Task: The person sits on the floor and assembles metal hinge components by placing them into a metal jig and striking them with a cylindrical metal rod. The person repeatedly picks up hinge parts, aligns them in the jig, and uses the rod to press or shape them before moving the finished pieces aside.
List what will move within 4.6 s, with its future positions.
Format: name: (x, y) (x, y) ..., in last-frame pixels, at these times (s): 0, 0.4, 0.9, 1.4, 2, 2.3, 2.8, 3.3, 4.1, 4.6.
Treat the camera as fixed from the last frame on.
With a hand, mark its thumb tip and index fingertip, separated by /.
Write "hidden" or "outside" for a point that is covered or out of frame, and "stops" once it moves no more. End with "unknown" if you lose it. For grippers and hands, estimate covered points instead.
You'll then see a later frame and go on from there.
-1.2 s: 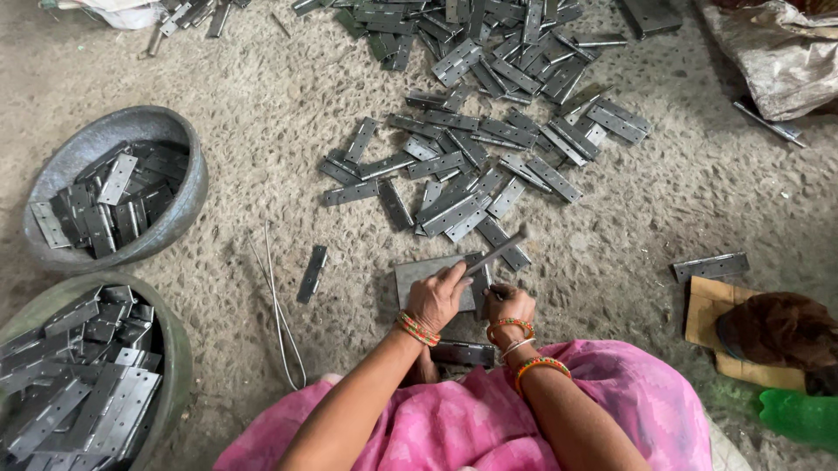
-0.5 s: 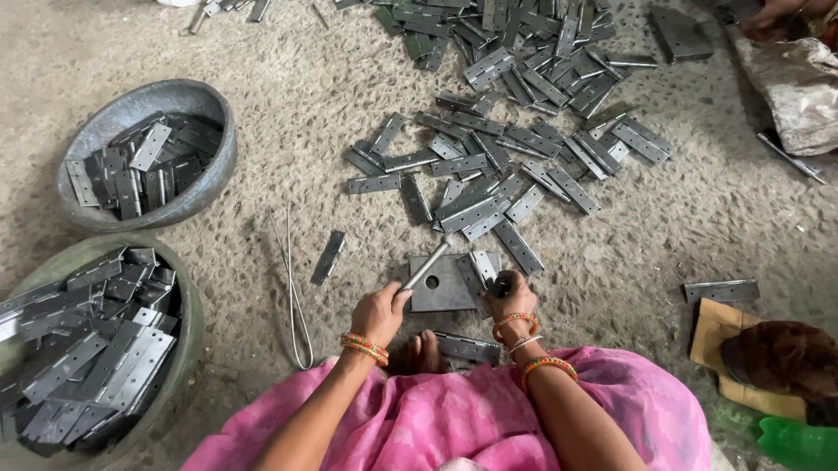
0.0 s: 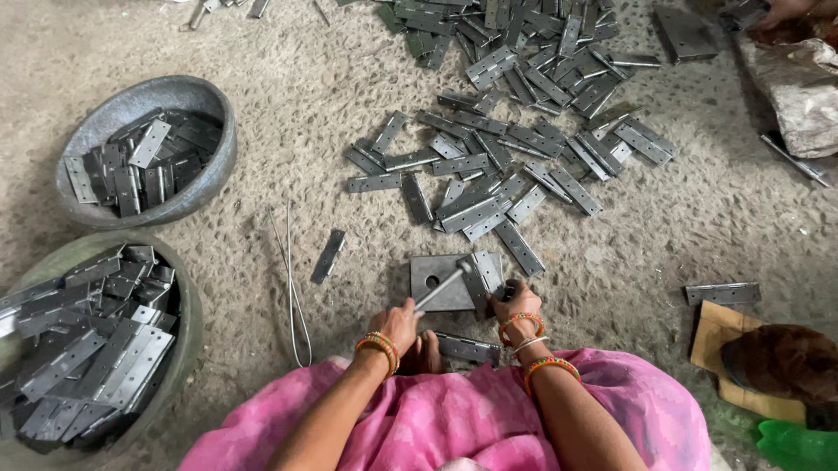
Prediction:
cylindrical metal rod: (440, 288) (396, 261) (432, 285) (372, 300) stops
steel hinge: (488, 275) (492, 282) (494, 284) (457, 294) (191, 128) (180, 148) hidden hidden hidden hidden
steel hinge: (466, 349) (466, 349) (466, 349) (466, 349) (463, 341) (467, 337) (483, 267) (440, 250) (469, 288) (454, 283)
left hand: (423, 307)/(412, 305) (391, 281)/(381, 288) (420, 302)/(408, 307) (433, 282)/(434, 283) (242, 184)/(253, 180) (423, 275)/(419, 265) (478, 280)/(469, 268) (437, 241)/(422, 231) (459, 294)/(465, 290) (440, 299)/(428, 280)
right hand: (485, 293)/(508, 283) (495, 293)/(516, 289) (494, 298)/(515, 292) (477, 301)/(475, 302) (479, 351)/(486, 328) (476, 339)/(483, 324) (529, 239)/(514, 245) (500, 223)/(499, 236) (483, 270)/(482, 272) (517, 263)/(531, 240)

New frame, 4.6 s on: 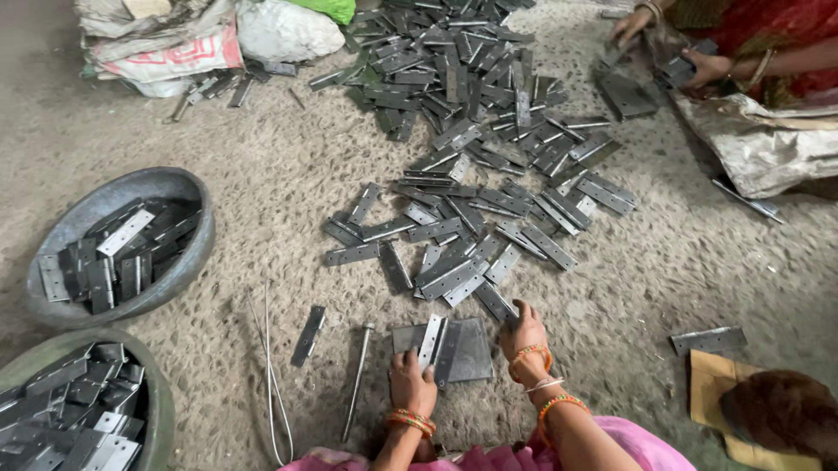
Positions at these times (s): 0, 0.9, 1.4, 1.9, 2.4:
steel hinge: (498, 305) (449, 321) (371, 304) (451, 342) (458, 337)
left hand: (429, 365)/(415, 345) (453, 341)/(458, 342) (385, 326)/(371, 317) (440, 368)/(438, 354) (445, 356)/(444, 352)
right hand: (503, 319)/(514, 295) (459, 347)/(461, 336) (486, 313)/(484, 307) (453, 335)/(456, 334) (478, 326)/(476, 329)

